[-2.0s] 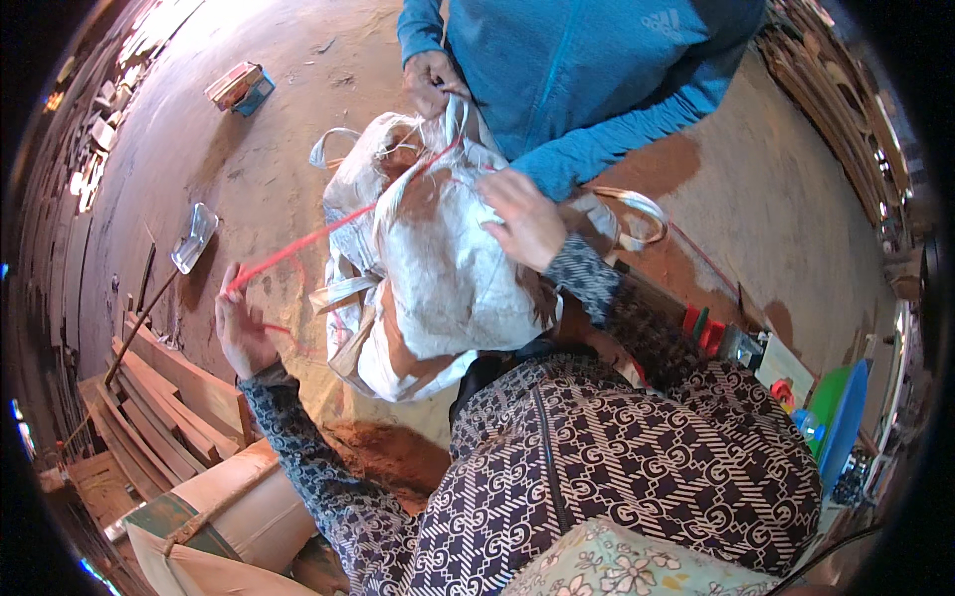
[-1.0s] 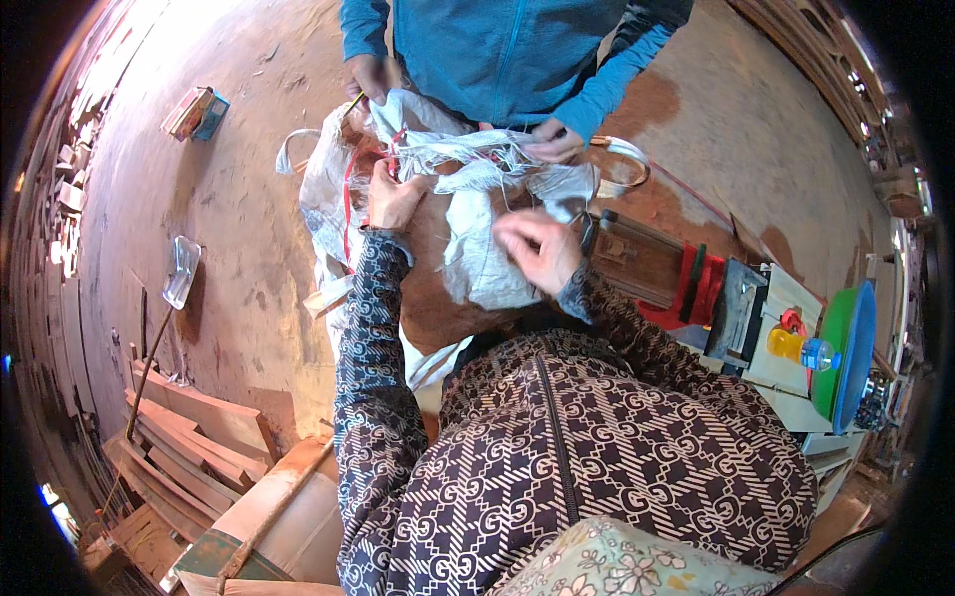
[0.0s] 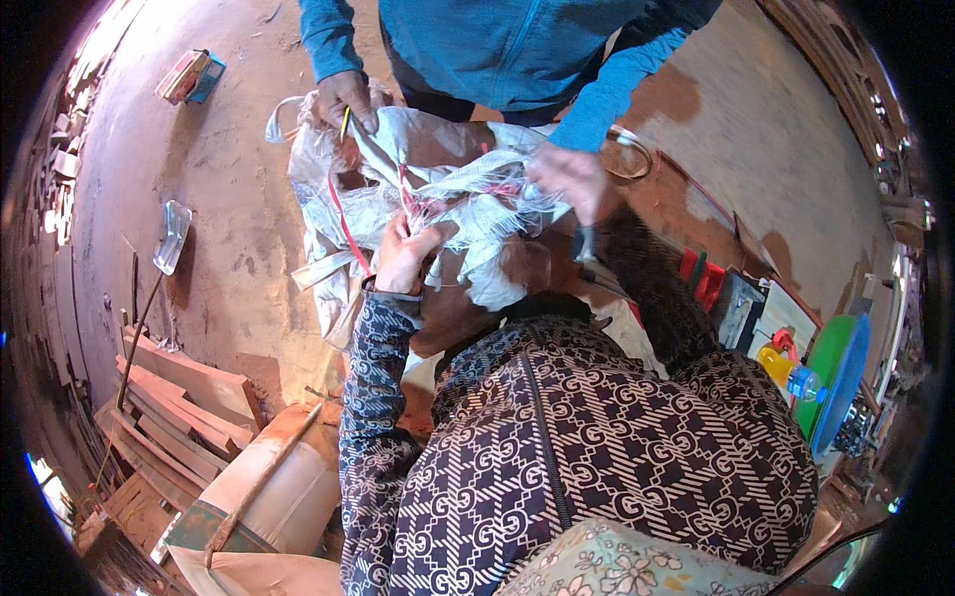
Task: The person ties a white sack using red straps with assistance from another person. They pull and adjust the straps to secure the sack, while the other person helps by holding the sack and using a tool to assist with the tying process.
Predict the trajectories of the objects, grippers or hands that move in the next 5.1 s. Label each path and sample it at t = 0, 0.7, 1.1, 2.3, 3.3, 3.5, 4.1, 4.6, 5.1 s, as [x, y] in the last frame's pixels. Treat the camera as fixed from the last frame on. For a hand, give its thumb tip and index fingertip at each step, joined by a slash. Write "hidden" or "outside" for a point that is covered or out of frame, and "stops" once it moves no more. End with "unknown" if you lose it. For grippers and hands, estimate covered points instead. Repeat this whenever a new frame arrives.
white woven sack: [448, 231] [440, 234] [438, 225] [329, 246] [329, 246] [329, 246] [392, 228] [426, 205] [456, 203]
red plastic strap: [343, 223] [347, 232] [345, 236] [183, 296] [246, 329] [247, 319] [235, 310] [316, 240] [396, 237]
left hand: [438, 231]/[442, 210] [431, 221]/[438, 204] [444, 226]/[446, 204] [121, 297]/[131, 274] [175, 360]/[184, 344] [171, 344]/[180, 330] [151, 328]/[163, 310] [228, 265]/[245, 255] [337, 238]/[351, 241]
right hand: [534, 172]/[520, 178] [483, 200]/[513, 182] [510, 180]/[510, 188] [480, 173]/[445, 102] [568, 97]/[563, 78] [587, 103]/[580, 85] [495, 187]/[471, 148] [615, 144]/[621, 127] [656, 157]/[652, 139]

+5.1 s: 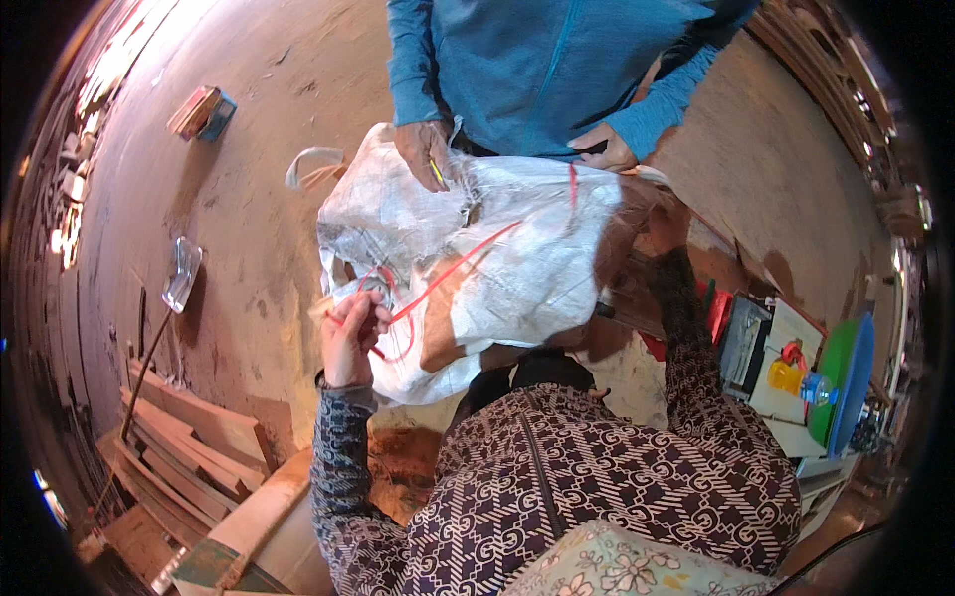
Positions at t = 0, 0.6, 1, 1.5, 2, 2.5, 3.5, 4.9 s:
white woven sack: [470, 261] [465, 270] [479, 254] [401, 293] stops
red plastic strap: [418, 298] [406, 286] [417, 291] [403, 291] [404, 317] [376, 343] [392, 366] [372, 304]
left hand: [362, 298]/[375, 301] [344, 284]/[358, 283] [357, 298]/[372, 298] [354, 294]/[375, 298] [348, 348]/[372, 354] [269, 398]/[298, 404] [339, 413]/[354, 426] [339, 261]/[363, 260]
right hand: [657, 207]/[653, 190] [628, 146]/[627, 122] [571, 205]/[564, 191] [508, 279]/[493, 238] [483, 240]/[466, 226] [478, 285]/[476, 280] [427, 343]/[425, 337] [456, 177]/[447, 167]

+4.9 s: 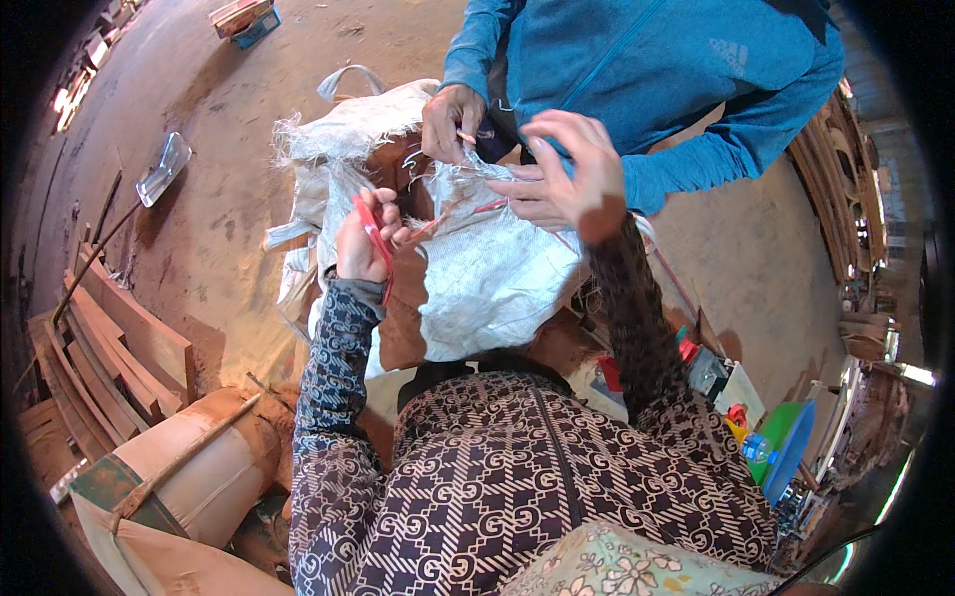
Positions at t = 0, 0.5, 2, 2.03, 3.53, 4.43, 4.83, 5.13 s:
white woven sack: [440, 238] [441, 244] [439, 267] [435, 267] [431, 250] [455, 233] [452, 235] [419, 236]
red plastic strap: [380, 246] [433, 201] [445, 256] [433, 258] [435, 327] [442, 204] [451, 209] [447, 232]
left hand: [362, 189]/[389, 197] [435, 163]/[455, 163] [445, 219]/[467, 220] [432, 220]/[453, 222] [362, 329]/[387, 333] [444, 166]/[451, 163] [462, 171]/[474, 173] [460, 199]/[473, 207]
right hand: [540, 148]/[533, 135] [503, 163]/[500, 148] [516, 150]/[507, 159] [519, 157]/[509, 163] [426, 368]/[422, 367] [470, 325]/[463, 323] [463, 336]/[455, 332] [456, 342]/[453, 336]

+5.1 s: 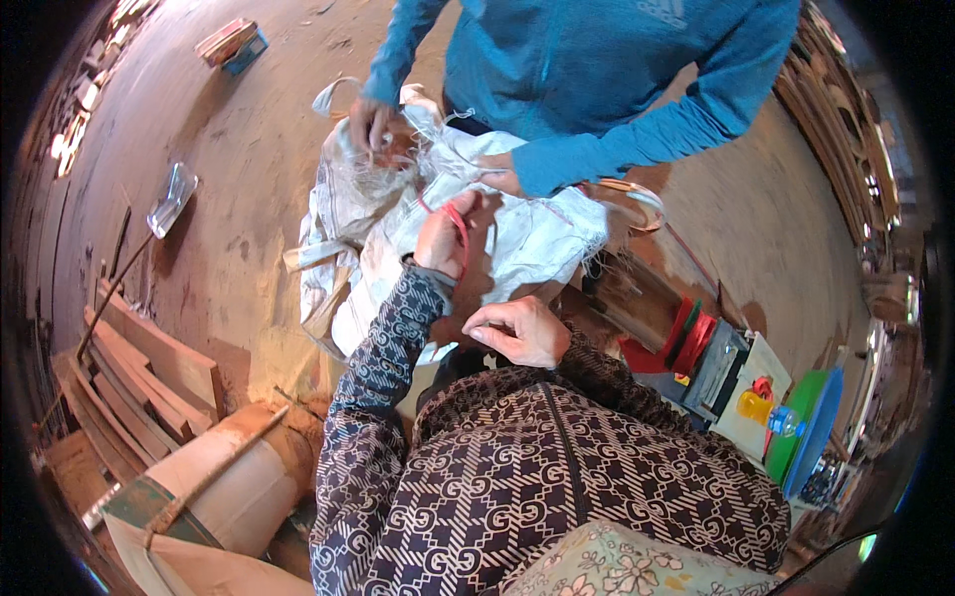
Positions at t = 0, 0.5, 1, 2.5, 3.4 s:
red plastic strap: [458, 226] [454, 294] [460, 300] [481, 316] [447, 288]
left hand: [467, 193]/[481, 200] [457, 294]/[468, 277] [460, 296]/[468, 274] [443, 313]/[433, 289] [475, 279]/[489, 259]
right hand: [476, 334]/[472, 328] [466, 346]/[466, 309] [463, 332]/[458, 301] [612, 229]/[597, 254] [495, 278]/[499, 270]

